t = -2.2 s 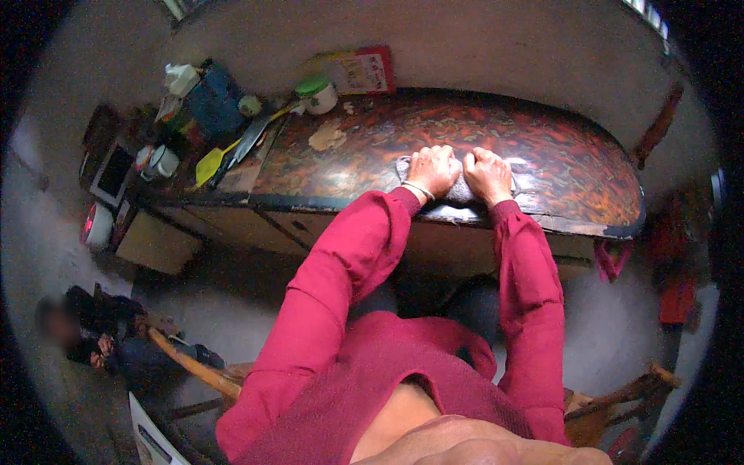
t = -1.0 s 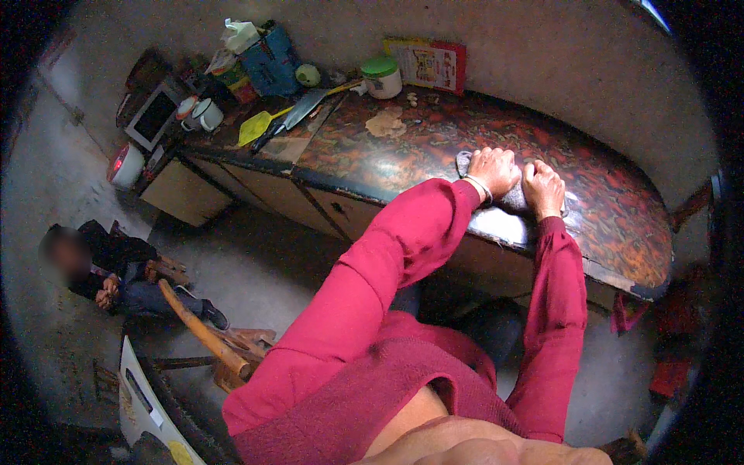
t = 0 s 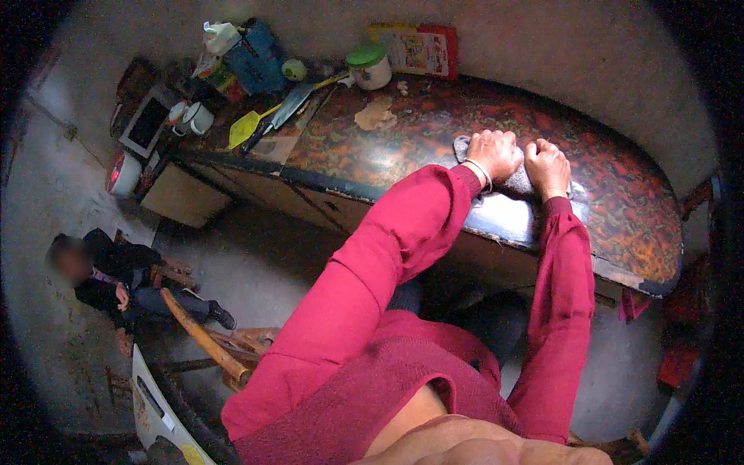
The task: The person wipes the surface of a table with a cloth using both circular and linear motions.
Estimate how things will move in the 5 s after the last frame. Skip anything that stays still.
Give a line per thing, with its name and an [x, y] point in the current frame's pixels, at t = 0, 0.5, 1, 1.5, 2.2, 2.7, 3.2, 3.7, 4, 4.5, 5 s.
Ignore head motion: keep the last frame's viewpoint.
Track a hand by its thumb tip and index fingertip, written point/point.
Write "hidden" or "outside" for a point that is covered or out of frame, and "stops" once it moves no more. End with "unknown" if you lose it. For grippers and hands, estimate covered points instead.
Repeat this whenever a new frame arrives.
grey cloth: [520, 173] [514, 194] [518, 187] [518, 174] [504, 200] [504, 169] [503, 195] [510, 183] [512, 172] [506, 195] [504, 193]
left hand: [516, 151]/[507, 147] [513, 170]/[505, 164] [515, 165]/[507, 160] [516, 151]/[507, 146] [504, 177]/[497, 172] [506, 147]/[498, 144] [503, 172]/[496, 166] [509, 161]/[500, 155] [510, 149]/[501, 146] [506, 172]/[498, 165] [503, 171]/[496, 165]
right hand: [535, 145]/[537, 150] [532, 166]/[534, 172] [532, 158]/[534, 163] [535, 149]/[537, 156] [521, 170]/[523, 173] [523, 140]/[524, 145] [522, 164]/[524, 169] [524, 151]/[526, 154] [529, 143]/[531, 148] [523, 165]/[527, 171] [518, 160]/[522, 163]

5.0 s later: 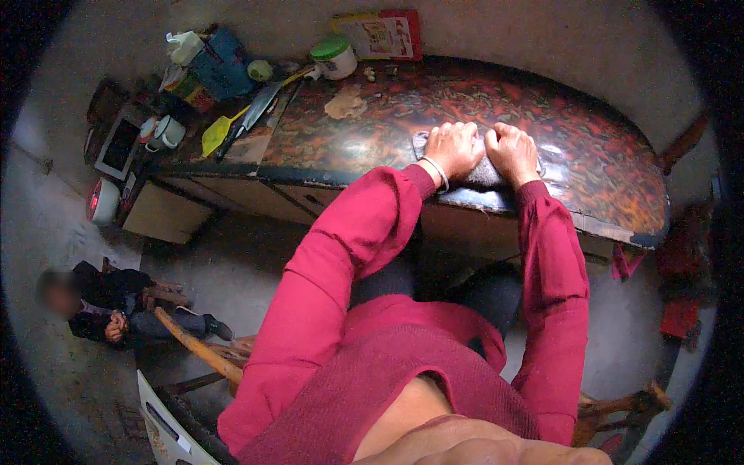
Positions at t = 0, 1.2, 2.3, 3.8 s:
right hand: [493, 131]/[496, 134] [490, 134]/[492, 137] [494, 142]/[497, 147] [489, 142]/[494, 150]

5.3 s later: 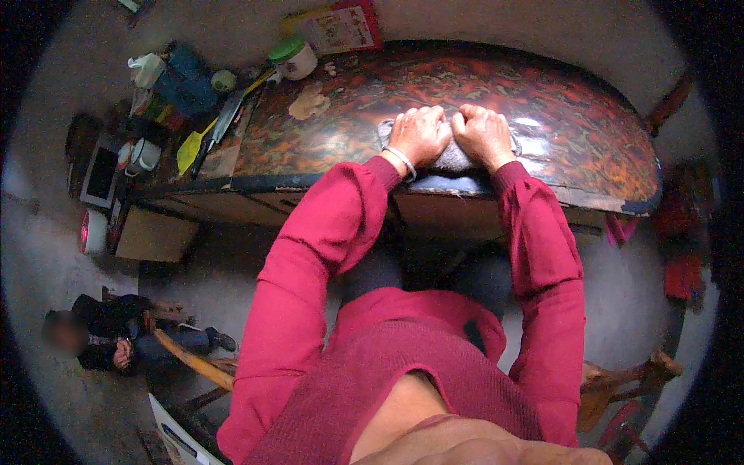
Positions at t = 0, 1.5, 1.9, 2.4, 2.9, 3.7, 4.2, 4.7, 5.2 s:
grey cloth: [451, 149] [452, 134] [452, 119] [454, 160] [457, 139] [456, 148] [448, 158] [447, 117] [443, 158]
left hand: [445, 125]/[439, 124] [446, 110]/[439, 109] [443, 96]/[437, 95] [449, 139]/[443, 133] [451, 117]/[444, 116] [450, 127]/[442, 121] [442, 138]/[436, 132] [438, 94]/[433, 94] [436, 134]/[430, 131]
right hand: [459, 114]/[463, 119] [460, 101]/[465, 106] [463, 87]/[466, 91] [466, 130]/[473, 137] [464, 107]/[469, 114] [467, 119]/[470, 122] [454, 126]/[460, 131] [458, 84]/[462, 90] [452, 125]/[458, 131]

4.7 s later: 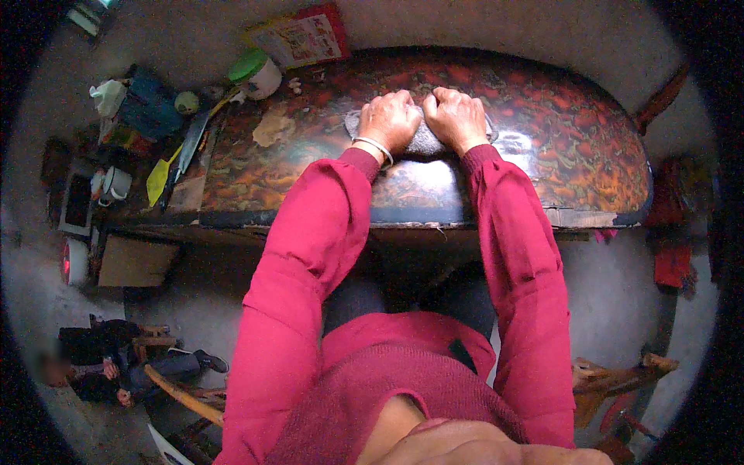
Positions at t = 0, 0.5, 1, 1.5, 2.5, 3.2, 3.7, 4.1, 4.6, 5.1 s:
grey cloth: [423, 133] [419, 180] [420, 166] [422, 129] [422, 156] [421, 151] [421, 186] [424, 144] [428, 135] [431, 178]
left hand: [412, 108]/[407, 107] [411, 155]/[405, 150] [414, 145]/[409, 141] [412, 105]/[406, 105] [417, 132]/[410, 129] [410, 126]/[405, 124] [415, 164]/[409, 159] [416, 120]/[411, 118] [419, 109]/[413, 110] [425, 154]/[418, 149]
right hand: [434, 96]/[439, 102] [429, 144]/[435, 149] [428, 133]/[433, 138] [432, 96]/[437, 101] [430, 123]/[435, 128] [430, 116]/[435, 124] [428, 154]/[434, 159] [432, 109]/[438, 116] [440, 103]/[443, 106] [444, 148]/[448, 151]

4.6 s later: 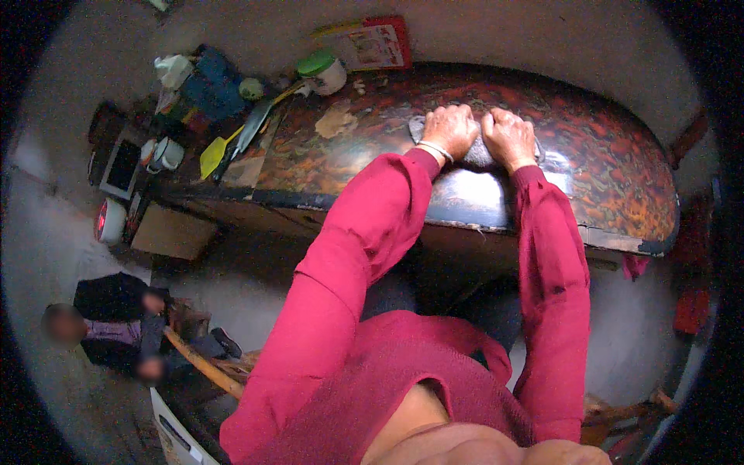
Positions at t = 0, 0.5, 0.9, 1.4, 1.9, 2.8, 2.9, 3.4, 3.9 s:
grey cloth: [477, 145] [476, 186] [485, 167] [487, 137] [481, 169] [478, 140] [478, 139] [479, 173] [481, 167]
left hand: [470, 120]/[465, 120] [473, 163]/[467, 157] [480, 144]/[475, 142] [480, 117]/[474, 117] [477, 146]/[470, 144] [472, 118]/[468, 117] [471, 115]/[466, 115] [473, 148]/[467, 145] [475, 142]/[469, 139]
right hand: [490, 117]/[493, 120] [490, 160]/[494, 162] [495, 132]/[500, 137] [495, 106]/[500, 111] [493, 143]/[495, 149] [490, 109]/[493, 114] [490, 108]/[493, 114] [491, 140]/[494, 142] [492, 134]/[495, 134]

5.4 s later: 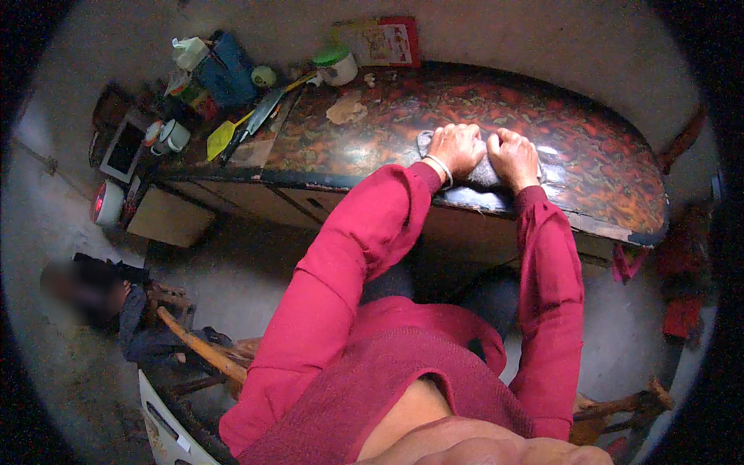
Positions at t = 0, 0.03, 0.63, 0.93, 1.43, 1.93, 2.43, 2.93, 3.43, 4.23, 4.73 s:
grey cloth: [482, 166] [482, 164] [487, 138] [487, 150] [484, 166] [485, 141] [484, 148] [483, 169] [485, 145] [488, 163] [490, 157]
left hand: [479, 142]/[473, 140] [479, 140]/[473, 138] [483, 116]/[474, 116] [482, 130]/[474, 127] [480, 142]/[474, 139] [479, 118]/[473, 118] [478, 127]/[473, 125] [477, 145]/[472, 142] [479, 128]/[474, 124] [482, 141]/[475, 137] [485, 135]/[477, 132]
right hand: [496, 136]/[497, 139] [496, 134]/[497, 137] [500, 110]/[503, 115] [500, 123]/[503, 129] [498, 136]/[500, 140] [499, 112]/[501, 118] [498, 120]/[500, 125] [497, 137]/[499, 143] [500, 115]/[501, 120] [503, 135]/[504, 138] [504, 127]/[506, 132]

